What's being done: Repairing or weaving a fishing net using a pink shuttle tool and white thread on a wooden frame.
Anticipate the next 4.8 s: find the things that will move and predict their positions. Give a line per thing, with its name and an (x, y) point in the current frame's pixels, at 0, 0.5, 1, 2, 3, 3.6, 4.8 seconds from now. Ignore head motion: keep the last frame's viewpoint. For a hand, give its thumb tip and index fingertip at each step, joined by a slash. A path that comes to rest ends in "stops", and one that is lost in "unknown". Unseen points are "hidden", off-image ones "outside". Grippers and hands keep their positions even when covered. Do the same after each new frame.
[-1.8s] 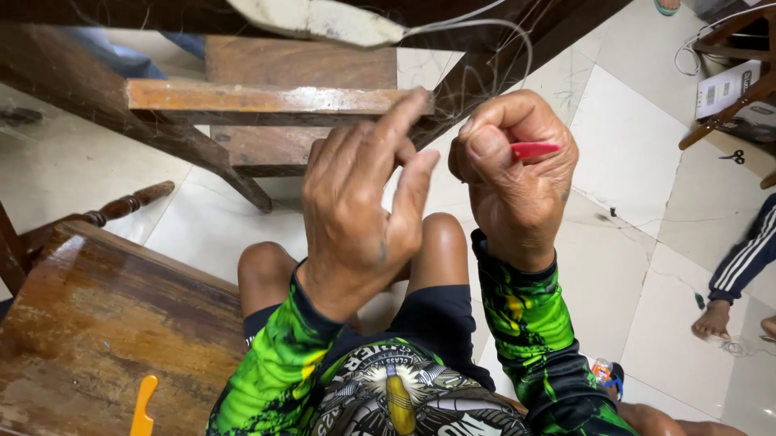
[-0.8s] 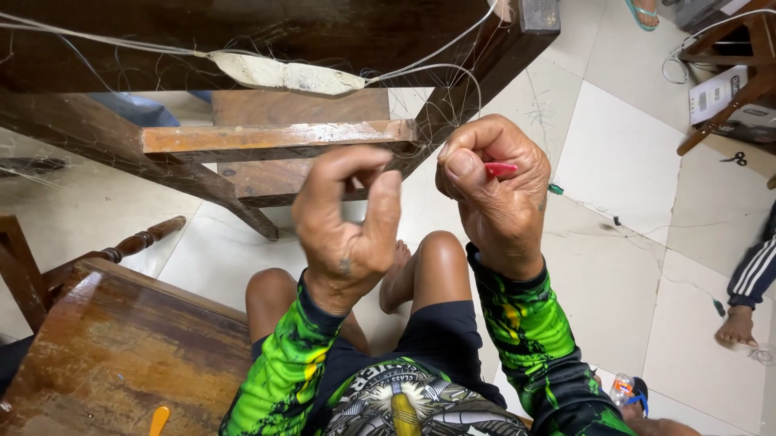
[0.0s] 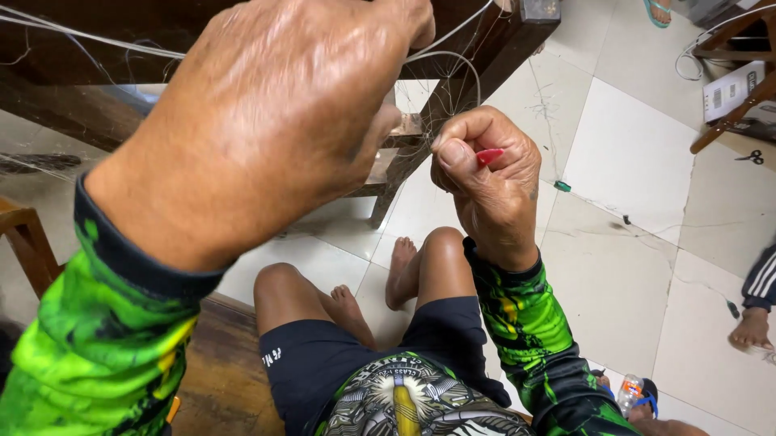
pink netting shuttle: (487, 156) (495, 158) (501, 162) (488, 159) (481, 155) (475, 160) (443, 102)
clear nylon fishing net: (439, 103) (429, 105) (428, 108) (423, 106) (421, 107) (425, 107) (403, 100)
left hand: (385, 119)/(392, 57) (404, 164)/(403, 115) (397, 170)/(409, 139) (398, 151)/(415, 120) (409, 148)/(396, 139) (411, 146)/(410, 149) (396, 136)/(394, 142)
right hand: (448, 149)/(444, 151) (452, 148)/(448, 149) (454, 152)/(451, 154) (448, 147)/(442, 147) (445, 143)/(439, 145) (442, 145)/(440, 151) (480, 91)/(466, 98)

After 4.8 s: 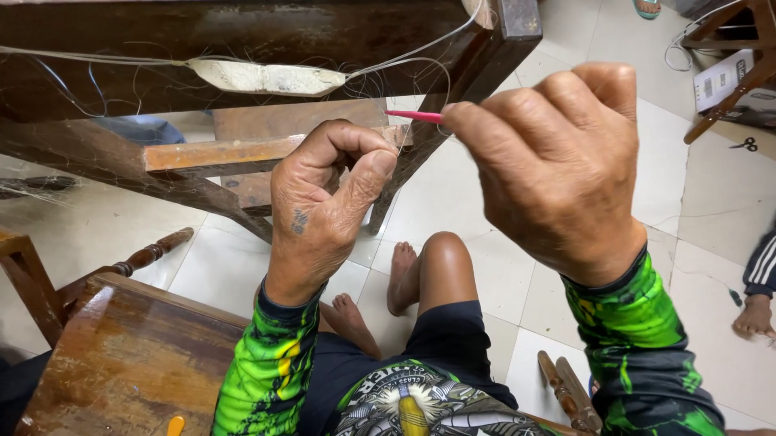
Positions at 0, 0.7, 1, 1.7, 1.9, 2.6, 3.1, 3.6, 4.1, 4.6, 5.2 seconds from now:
pink netting shuttle: (430, 117) (432, 162) (410, 164) (409, 163) (382, 185) (389, 345) (524, 267) (482, 289) (429, 341) (426, 351) (421, 370)
clear nylon fishing net: (390, 115) (384, 126) (379, 120) (379, 122) (386, 127) (368, 105) (360, 112) (367, 126) (374, 129) (377, 121) (394, 123)
left hand: (386, 152)/(385, 157) (374, 167)/(378, 174) (373, 173)/(371, 170) (382, 178)/(382, 179) (390, 179)/(390, 181) (362, 155)/(364, 158) (342, 171)/(348, 168) (343, 180)/(348, 177) (369, 180)/(365, 171) (376, 177)/(378, 132) (395, 160)/(398, 164)
right hand: (468, 105)/(454, 112) (440, 149)/(437, 147) (459, 157)/(414, 132) (451, 133)/(463, 107) (442, 174)/(416, 145) (377, 379)/(355, 365) (525, 258)/(511, 256) (483, 288)/(471, 289) (438, 336)/(429, 338) (434, 346)/(425, 349) (431, 361)/(422, 361)

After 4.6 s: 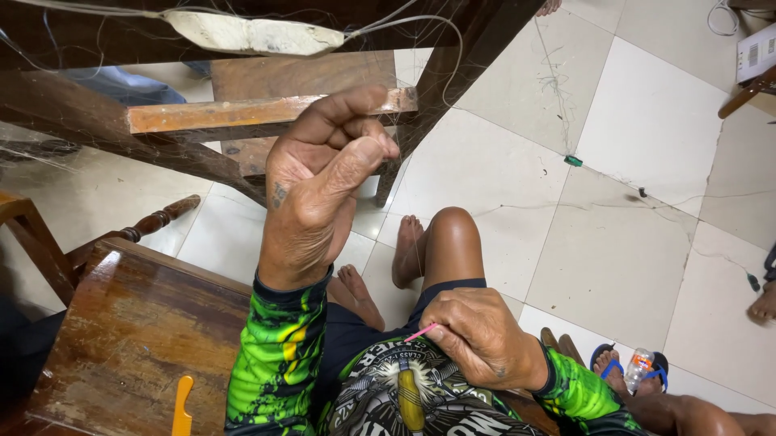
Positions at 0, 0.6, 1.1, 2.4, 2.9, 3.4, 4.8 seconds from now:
pink netting shuttle: (424, 331) (419, 349) (542, 233) (465, 109) hidden hidden (394, 123)
clear nylon fishing net: (376, 79) (396, 82) (379, 75) (390, 88) (412, 140) (405, 67) (384, 74)
left hand: (373, 143)/(378, 93) (396, 125)/(400, 130) (387, 118)/(387, 126) (384, 146)/(389, 157) (403, 137)/(399, 115) (401, 138)/(408, 153) (417, 153)/(431, 143)
right hand: (433, 325)/(424, 328) (429, 341)/(421, 340) (545, 237)/(525, 237) (513, 89)/(508, 98) (496, 146)/(481, 166) unknown

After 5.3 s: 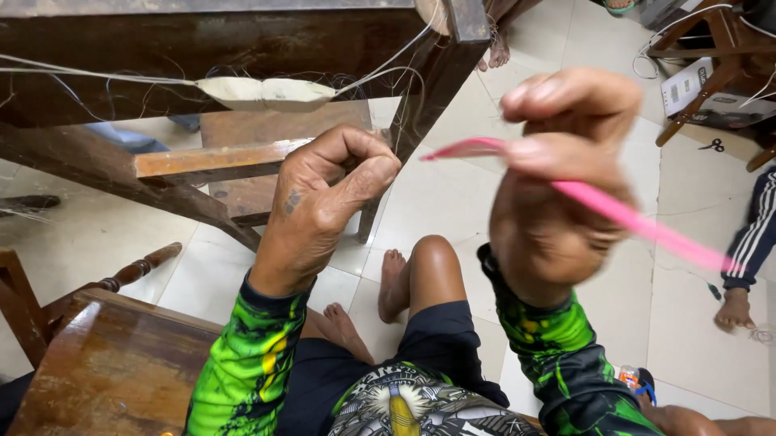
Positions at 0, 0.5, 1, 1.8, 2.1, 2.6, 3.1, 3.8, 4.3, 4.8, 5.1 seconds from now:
pink netting shuttle: (580, 194) (424, 170) (428, 192) (532, 267) (651, 306) (567, 259) (479, 212) (520, 105) (377, 214) (375, 260) (382, 198)
clear nylon fishing net: (382, 115) (363, 113) (364, 117) (367, 108) (358, 106) (360, 109) (365, 116) (369, 116) (372, 108) (374, 115) (379, 118)
left hand: (389, 162)/(388, 172) (361, 160)/(365, 165) (361, 160)/(363, 167) (372, 151)/(376, 155) (366, 149)/(373, 153) (360, 148)/(363, 152) (369, 162)/(364, 170) (371, 160)/(367, 174) (378, 151)/(379, 162) (382, 163)/(378, 172) (392, 171)/(388, 187)
right hand: (526, 165)/(517, 149) (467, 149)/(447, 153) (451, 161)/(436, 182) (536, 280)/(501, 274) (768, 358)/(774, 308) (565, 257)/(553, 272) (502, 193)/(506, 188) (424, 129)/(410, 143) (401, 208)/(361, 197) (357, 340)/(341, 344) (366, 289)/(351, 271)

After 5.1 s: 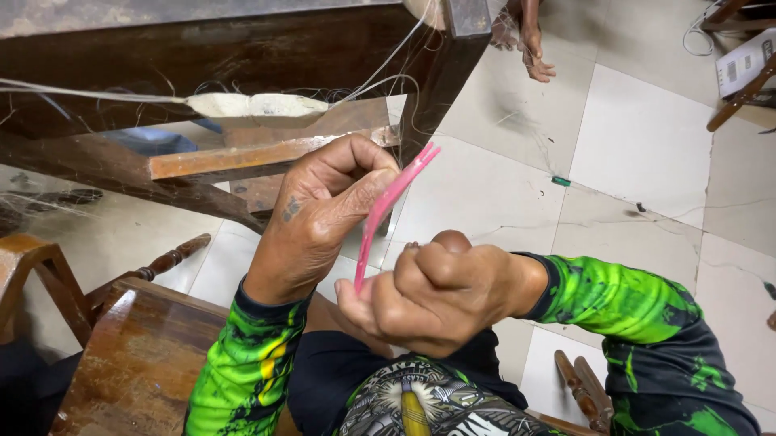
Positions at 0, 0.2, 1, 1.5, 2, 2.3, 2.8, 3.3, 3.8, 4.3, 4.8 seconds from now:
pink netting shuttle: (383, 203) (403, 177) (425, 250) (458, 189) (463, 176) (475, 180) (492, 165) (427, 153) (411, 153) (423, 164) (417, 166)
clear nylon fishing net: (378, 121) (377, 120) (389, 128) (361, 118) (355, 121) (367, 121) (369, 119) (360, 117) (365, 114) (363, 111) (372, 110)
left hand: (393, 177)/(390, 192) (389, 173)/(391, 184) (407, 177)/(399, 189) (358, 177)/(366, 187) (351, 175)/(360, 187) (351, 181)/(360, 186) (346, 179)/(350, 185) (349, 180)/(353, 188) (350, 178)/(354, 187) (360, 171)/(363, 185) (379, 167)/(381, 181)
right hand: (366, 297)/(351, 278) (375, 259)/(365, 249) (388, 334)/(390, 347) (445, 176)/(408, 193) (494, 163)/(483, 160) (497, 164)/(478, 178) (526, 149)/(510, 154) (480, 135)/(453, 147) (449, 137)/(437, 138) (452, 144)/(447, 145) (449, 160)/(431, 104)

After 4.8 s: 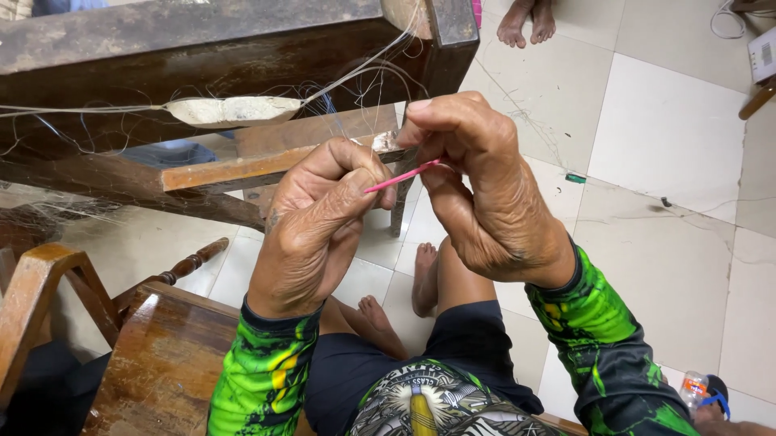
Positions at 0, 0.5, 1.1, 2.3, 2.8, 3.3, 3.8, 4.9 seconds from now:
pink netting shuttle: (410, 174) (451, 216) (738, 245) (518, 337) (475, 374) (494, 369) (506, 364) (470, 380)
clear nylon fishing net: (361, 121) (369, 122) (359, 114) (379, 126) (364, 133) (369, 136) (366, 142) (365, 150)
left hand: (369, 177)/(373, 190) (381, 172)/(385, 185) (364, 162)/(371, 173) (383, 168)/(382, 173) (368, 179)/(373, 185) (363, 185)/(371, 184) (363, 191)/(371, 188) (368, 209)/(379, 177)
right hand: (443, 166)/(419, 113) (431, 220)/(399, 196) (700, 269)/(665, 267) (506, 304)/(487, 299) (448, 348)/(434, 339) (467, 347)/(452, 338) (476, 338)/(462, 334) (448, 354)/(433, 349)

